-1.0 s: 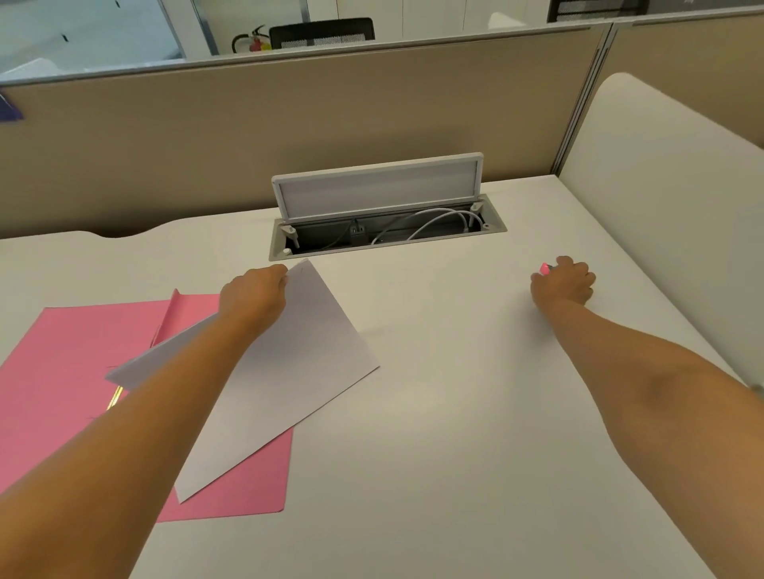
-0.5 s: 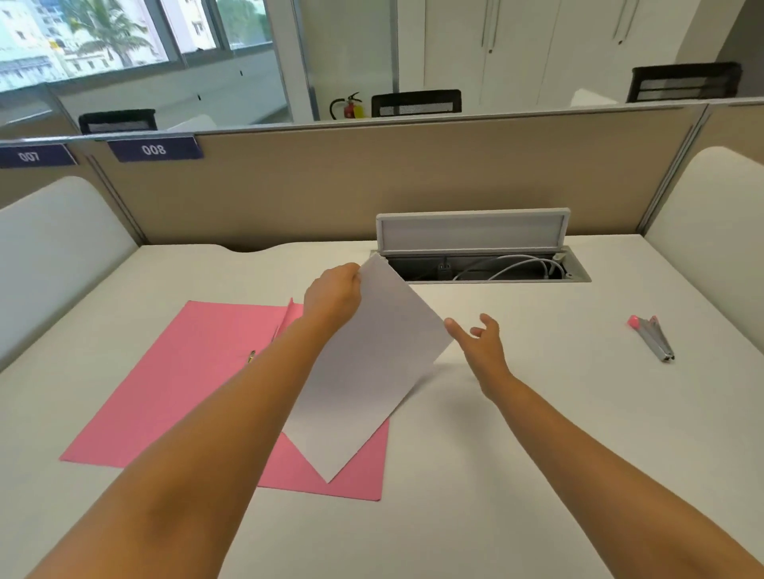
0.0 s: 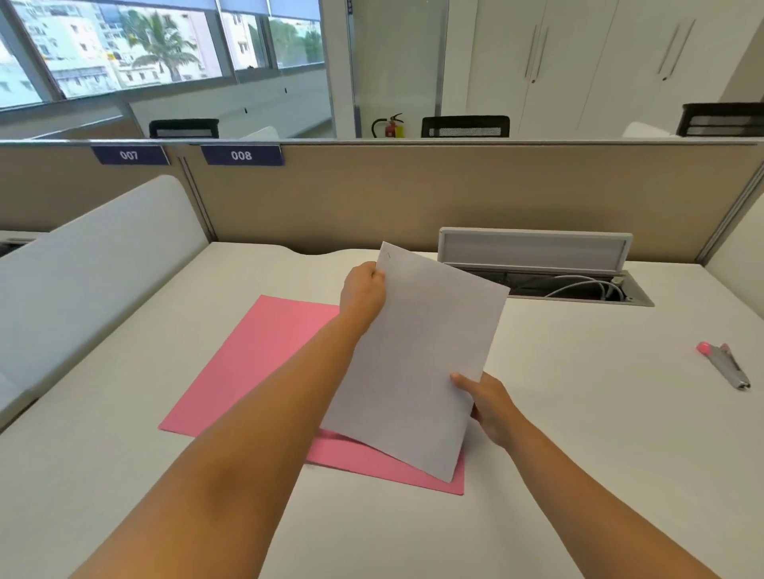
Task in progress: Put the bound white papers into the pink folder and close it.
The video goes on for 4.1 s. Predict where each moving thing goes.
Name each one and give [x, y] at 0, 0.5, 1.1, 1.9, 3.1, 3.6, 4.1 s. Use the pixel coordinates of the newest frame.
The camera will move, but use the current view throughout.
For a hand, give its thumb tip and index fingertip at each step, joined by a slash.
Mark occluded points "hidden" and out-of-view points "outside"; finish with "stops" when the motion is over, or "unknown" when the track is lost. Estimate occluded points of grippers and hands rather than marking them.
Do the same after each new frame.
stapled white papers: [418, 358] [414, 390] [391, 391] [398, 387] [398, 387] hidden hidden
pink folder: [281, 370] [281, 370] [281, 370] [323, 383] [323, 375] [394, 382] [396, 387]
left hand: [374, 273]/[375, 285] [329, 356]/[328, 358] [326, 385]/[330, 383] [237, 375]/[209, 368] [253, 250]/[271, 295] [363, 364]/[360, 379] [367, 406]/[362, 379]
right hand: [448, 374]/[446, 366] [457, 389]/[460, 387] [431, 384]/[445, 390] [463, 381]/[489, 380] [462, 385]/[466, 391] [483, 366]/[463, 385] [451, 435]/[455, 434]

